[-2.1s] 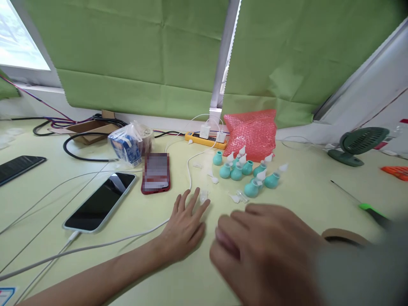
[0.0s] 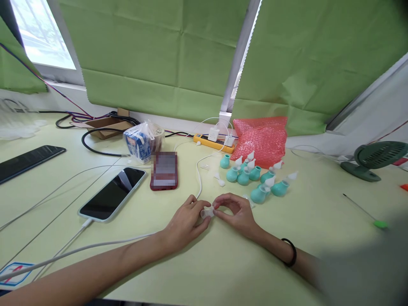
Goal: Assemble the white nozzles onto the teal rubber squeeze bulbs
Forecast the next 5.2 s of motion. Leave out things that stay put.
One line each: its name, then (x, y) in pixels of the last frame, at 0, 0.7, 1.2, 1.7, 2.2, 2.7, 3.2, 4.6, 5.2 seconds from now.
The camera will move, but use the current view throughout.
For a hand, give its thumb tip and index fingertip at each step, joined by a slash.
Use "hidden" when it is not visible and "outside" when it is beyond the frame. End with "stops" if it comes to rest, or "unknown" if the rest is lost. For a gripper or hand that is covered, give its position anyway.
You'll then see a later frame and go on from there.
left hand: (208, 217)/(212, 209) (207, 213)/(213, 210) (208, 213)/(211, 207) (209, 213)/(213, 207) (210, 216)/(208, 213) (210, 214)/(207, 216) (207, 212)/(204, 217) (211, 222)/(212, 217) (212, 222)/(208, 222)
right hand: (215, 212)/(216, 203) (214, 214)/(214, 205) (214, 209)/(215, 202) (214, 208)/(214, 203) (215, 213)/(212, 209) (217, 214)/(212, 212) (215, 218)/(208, 212) (213, 219)/(210, 210) (214, 223)/(209, 210)

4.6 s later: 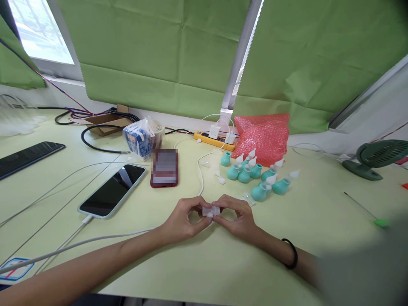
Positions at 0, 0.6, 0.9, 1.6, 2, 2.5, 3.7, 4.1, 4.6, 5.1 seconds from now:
teal rubber squeeze bulb: (256, 172) (256, 172) (256, 172) (255, 171) (261, 156) (206, 210) (198, 212) (197, 211) (200, 214) (197, 211)
clear plastic connector: (211, 211) (211, 214) (209, 212) (205, 202) (201, 199) (195, 194) (215, 205) (212, 205) (212, 211) (211, 205)
left hand: (212, 219)/(213, 214) (213, 219)/(209, 219) (210, 218)/(207, 214) (208, 206)/(208, 198) (202, 203)/(204, 194) (199, 196)/(195, 191) (206, 216)/(207, 205) (208, 213)/(208, 205) (209, 217)/(209, 208) (208, 212)/(209, 204)
right hand: (214, 217)/(210, 208) (215, 221)/(210, 207) (270, 160)/(265, 156) (260, 170)/(263, 172) (265, 156)/(268, 158) (211, 215)/(212, 213) (222, 211)/(215, 203) (215, 210)/(210, 204) (214, 211)/(211, 207) (229, 190)/(232, 191)

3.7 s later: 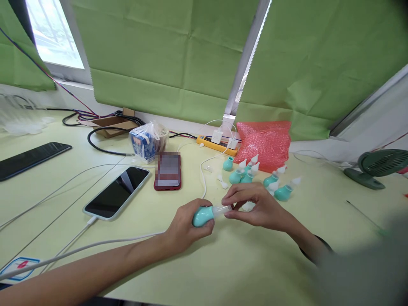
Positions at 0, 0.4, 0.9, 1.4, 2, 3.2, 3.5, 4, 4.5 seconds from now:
teal rubber squeeze bulb: (203, 216) (201, 215) (204, 219) (201, 215) (199, 215) (200, 220) (201, 225) (199, 215) (198, 213)
clear plastic connector: (220, 210) (217, 209) (216, 215) (216, 210) (214, 210) (212, 214) (212, 219) (211, 209) (210, 207)
white pointed nozzle: (245, 205) (245, 205) (245, 205) (245, 205) (231, 201) (220, 209) (220, 212) (217, 204) (217, 201)
left hand: (211, 220)/(211, 209) (213, 217)/(213, 210) (214, 222)/(213, 213) (213, 216)/(214, 209) (210, 217)/(211, 215) (210, 221)/(212, 223) (212, 224)/(216, 220) (211, 214)/(211, 211) (210, 213)/(211, 206)
right hand: (228, 215)/(221, 208) (221, 215)/(215, 208) (219, 215)/(215, 212) (233, 195)/(236, 196) (232, 206)/(231, 202) (224, 214)/(226, 212) (226, 219)/(226, 213) (221, 204)/(220, 206) (219, 203)/(213, 201)

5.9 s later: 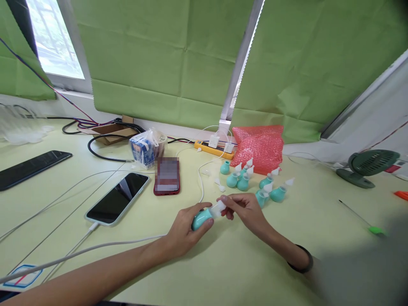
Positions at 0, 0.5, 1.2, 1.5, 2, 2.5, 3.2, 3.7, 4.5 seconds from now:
teal rubber squeeze bulb: (202, 218) (268, 164) (253, 177) stops
clear plastic connector: (214, 211) (278, 156) (257, 169) hidden hidden hidden hidden hidden hidden
clear plastic connector: (206, 173) (206, 173) (206, 173) (206, 173) (205, 174) (203, 210) stops
white pointed nozzle: (221, 205) (282, 151) (260, 166) stops
left hand: (210, 220)/(212, 206) (205, 217)/(212, 211) (203, 218)/(211, 214) (203, 219)/(211, 218) (204, 220)/(211, 219) (208, 211)/(209, 204) (202, 218)/(208, 209) (204, 216)/(207, 206) (204, 215)/(207, 211)
right hand: (224, 195)/(222, 210) (283, 144)/(283, 154) (266, 155)/(266, 156) (225, 181)/(220, 173) (205, 175)/(203, 170) (210, 216)/(206, 210) (215, 194)/(215, 194) (210, 206)/(208, 209) (210, 206)/(209, 210)

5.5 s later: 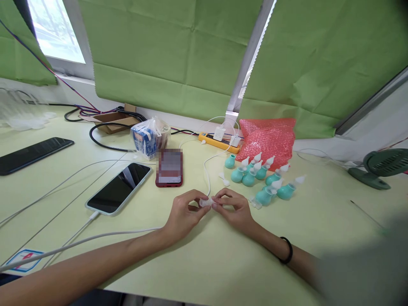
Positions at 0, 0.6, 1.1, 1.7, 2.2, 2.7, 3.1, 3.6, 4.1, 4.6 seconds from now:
teal rubber squeeze bulb: hidden hidden hidden hidden hidden hidden (284, 188) (318, 182) (210, 222) (208, 220)
clear plastic connector: (207, 202) (212, 206) (214, 208) (210, 209) (210, 209) (206, 217) (210, 209) (210, 203) (209, 202) (220, 207)
left hand: (210, 206)/(210, 203) (211, 210)/(212, 214) (212, 212)/(215, 213) (217, 214)/(215, 207) (217, 215)/(214, 208) (209, 220)/(204, 218) (211, 213)/(214, 205) (213, 208)/(215, 195) (212, 208)/(213, 197) (219, 224)/(219, 209)
right hand: (214, 207)/(210, 203) (215, 209)/(208, 201) (220, 209)/(212, 203) (218, 215)/(215, 204) (216, 216)/(215, 208) (277, 173)/(277, 174) (280, 191)/(277, 190) (318, 190)/(329, 192) (215, 221)/(216, 219) (220, 212)/(223, 206)

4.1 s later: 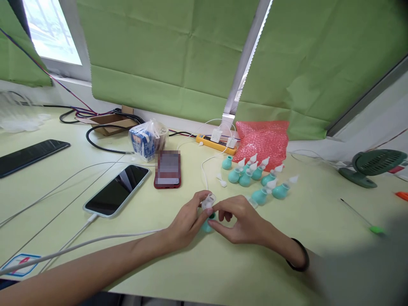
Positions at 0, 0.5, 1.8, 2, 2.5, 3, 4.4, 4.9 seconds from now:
clear plastic connector: (207, 202) (217, 206) (216, 215) (215, 217) (213, 217) (213, 213) stops
white pointed nozzle: (222, 183) (222, 183) (222, 183) (222, 183) (222, 183) (222, 183) (227, 206) (225, 208)
left hand: (210, 208)/(211, 197) (217, 224)/(216, 210) (203, 221)/(206, 220) (202, 222)/(205, 219) (202, 221)/(203, 217) (214, 221)/(211, 210) (216, 220)/(217, 213) (217, 221)/(218, 212)
right hand: (213, 221)/(214, 219) (218, 212)/(220, 206) (220, 220)/(214, 210) (217, 221)/(214, 214) (214, 216)/(212, 221) (217, 203)/(216, 223) (230, 211)/(229, 207) (227, 213)/(229, 210)

